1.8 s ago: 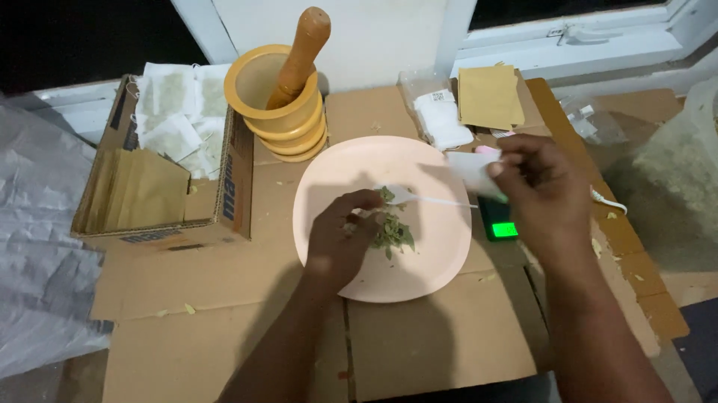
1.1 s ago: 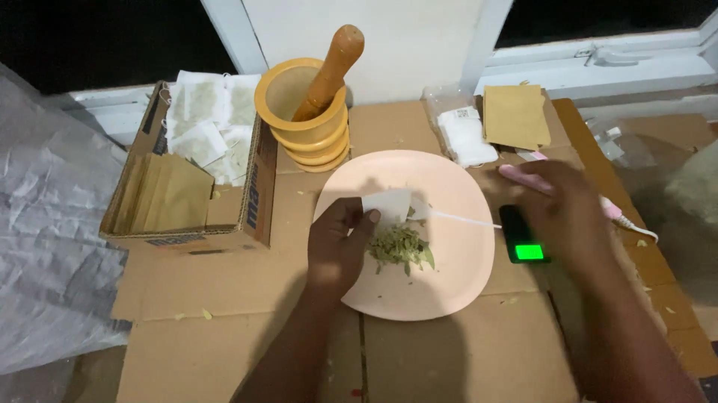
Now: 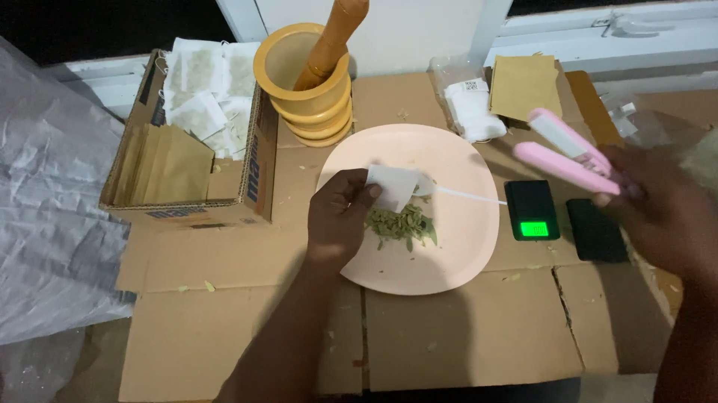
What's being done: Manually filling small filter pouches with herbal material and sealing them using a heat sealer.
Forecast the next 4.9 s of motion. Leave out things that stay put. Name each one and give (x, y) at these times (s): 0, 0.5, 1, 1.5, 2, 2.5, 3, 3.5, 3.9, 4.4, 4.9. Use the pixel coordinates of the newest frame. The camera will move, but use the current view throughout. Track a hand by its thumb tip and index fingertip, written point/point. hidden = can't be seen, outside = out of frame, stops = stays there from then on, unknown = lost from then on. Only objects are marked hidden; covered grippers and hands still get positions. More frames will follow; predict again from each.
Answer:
white filter pouch with herbs: (392, 188) (391, 183) (392, 204) (394, 206) (394, 205) (394, 205) (396, 205) (399, 203) (400, 205) (399, 207) (405, 210)
pink heat sealer: (583, 163) (443, 178) (440, 166) (445, 163) (448, 163) (448, 163) (453, 162) (454, 162) (453, 166) (449, 165) (459, 170)
left hand: (375, 186)/(372, 179) (372, 191)/(377, 179) (375, 186)/(380, 175) (379, 187)/(378, 176) (380, 187)/(380, 177) (382, 186)/(381, 178) (382, 187)/(381, 180) (389, 194)/(378, 166) (388, 198)/(379, 169) (388, 199)/(382, 175) (398, 204)/(391, 180)
right hand: (601, 193)/(589, 159) (452, 208)/(450, 167) (442, 203)/(444, 173) (443, 199)/(445, 175) (440, 199)/(445, 175) (442, 199)/(444, 176) (442, 198)/(446, 178) (444, 200)/(447, 180) (444, 203)/(449, 182) (440, 204)/(445, 181) (434, 210)/(437, 186)

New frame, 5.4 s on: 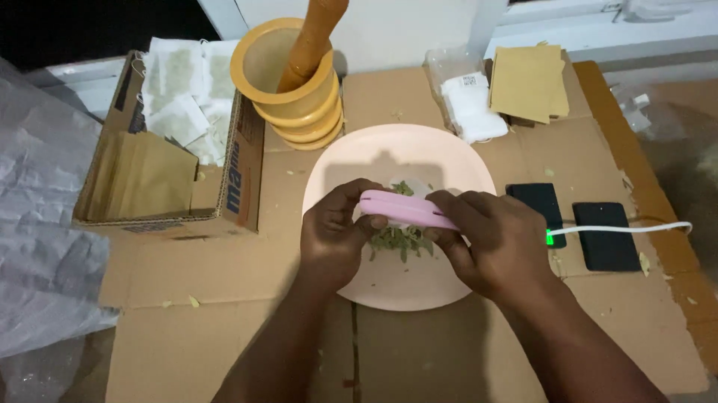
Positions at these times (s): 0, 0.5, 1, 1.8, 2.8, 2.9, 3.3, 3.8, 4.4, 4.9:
left hand: (386, 219)/(378, 190) (385, 218)/(379, 190) (387, 218)/(379, 188) (391, 225)/(380, 182) (396, 219)/(394, 206) (396, 216)/(395, 210) (395, 218)/(394, 206) (395, 221)/(394, 206) (393, 219)/(395, 205) (386, 211)/(388, 204)

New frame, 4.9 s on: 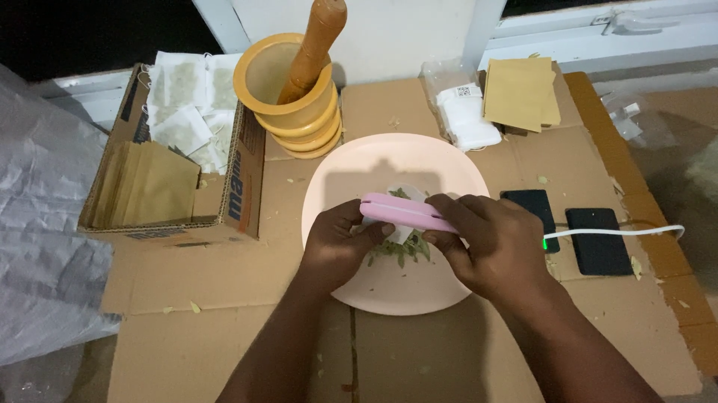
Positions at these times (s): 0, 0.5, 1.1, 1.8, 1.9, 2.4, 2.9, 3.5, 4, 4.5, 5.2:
white filter pouch with herbs: (398, 231) (398, 231) (397, 230) (396, 231) (397, 231) (397, 232) (396, 232) (394, 233) (390, 220) stops
pink heat sealer: (427, 216) (428, 217) (429, 216) (428, 216) (428, 217) (427, 217) (428, 218) (428, 219) (550, 143) (602, 171) (602, 183)
left hand: (383, 217)/(385, 210) (392, 227)/(390, 207) (391, 223)/(388, 211) (386, 222)/(389, 218) (388, 220)/(391, 216) (387, 223)/(392, 211) (386, 222)/(392, 214) (383, 222)/(390, 211) (383, 219)/(383, 225) (381, 218)/(374, 231) (382, 217)/(382, 224)
right hand: (424, 224)/(431, 199) (422, 228)/(428, 202) (423, 225)/(430, 200) (425, 227)/(429, 201) (425, 225)/(430, 201) (425, 225)/(430, 201) (424, 227)/(428, 202) (422, 229)/(428, 203) (553, 173)/(566, 129) (586, 185)/(609, 181) (502, 192)/(504, 160)

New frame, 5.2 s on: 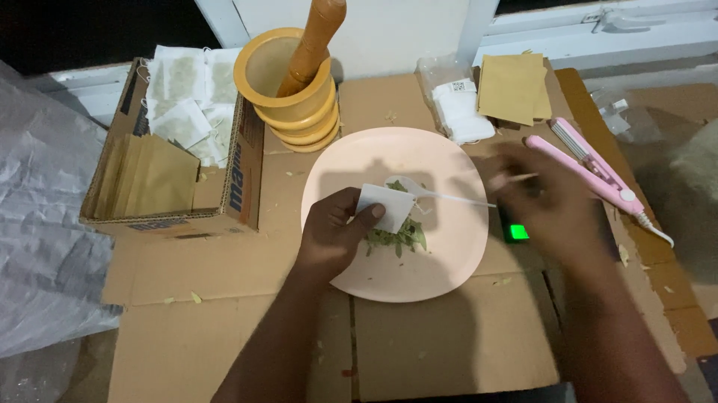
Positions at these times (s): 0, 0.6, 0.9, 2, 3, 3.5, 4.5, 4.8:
white filter pouch with herbs: (386, 208) (363, 226) (343, 289) (351, 293) stops
brown paper envelope: (510, 87) (510, 87) (510, 87) (516, 85) (393, 170) (351, 184) (382, 201) (383, 205)
left hand: (379, 207)/(379, 214) (355, 228)/(351, 217) (330, 283)/(329, 270) (330, 187)/(323, 166) (346, 189)/(358, 173) (323, 189)/(325, 178) (376, 197)/(375, 184) (380, 201)/(376, 188)
right hand: (495, 181)/(496, 151) (384, 221)/(376, 212) (360, 275)/(353, 267) (513, 123)/(508, 112) (434, 187)/(429, 190) (392, 209)/(383, 192) (406, 198)/(402, 190) (406, 200)/(402, 201)

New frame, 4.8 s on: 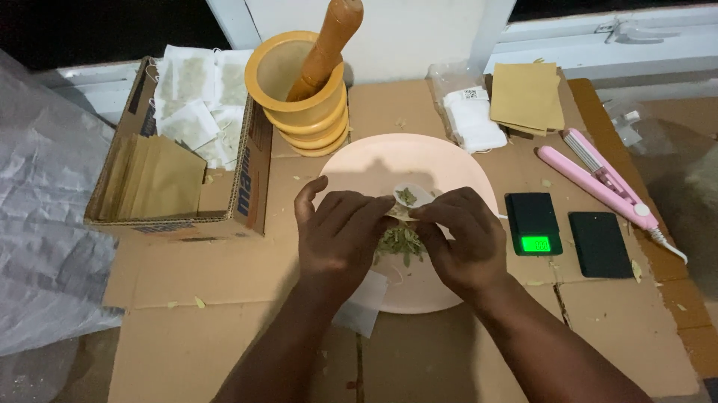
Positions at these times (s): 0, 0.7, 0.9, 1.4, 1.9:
brown paper envelope: (399, 217) (396, 218) (396, 213) (387, 208) (382, 205)
left hand: (394, 211)/(390, 199) (392, 212)/(387, 193) (393, 214)/(386, 193) (380, 209)/(369, 187) (368, 205)/(366, 186)
right hand: (420, 211)/(416, 212) (411, 213)/(406, 223) (414, 213)/(410, 211) (408, 209)/(399, 202) (407, 216)/(406, 200)

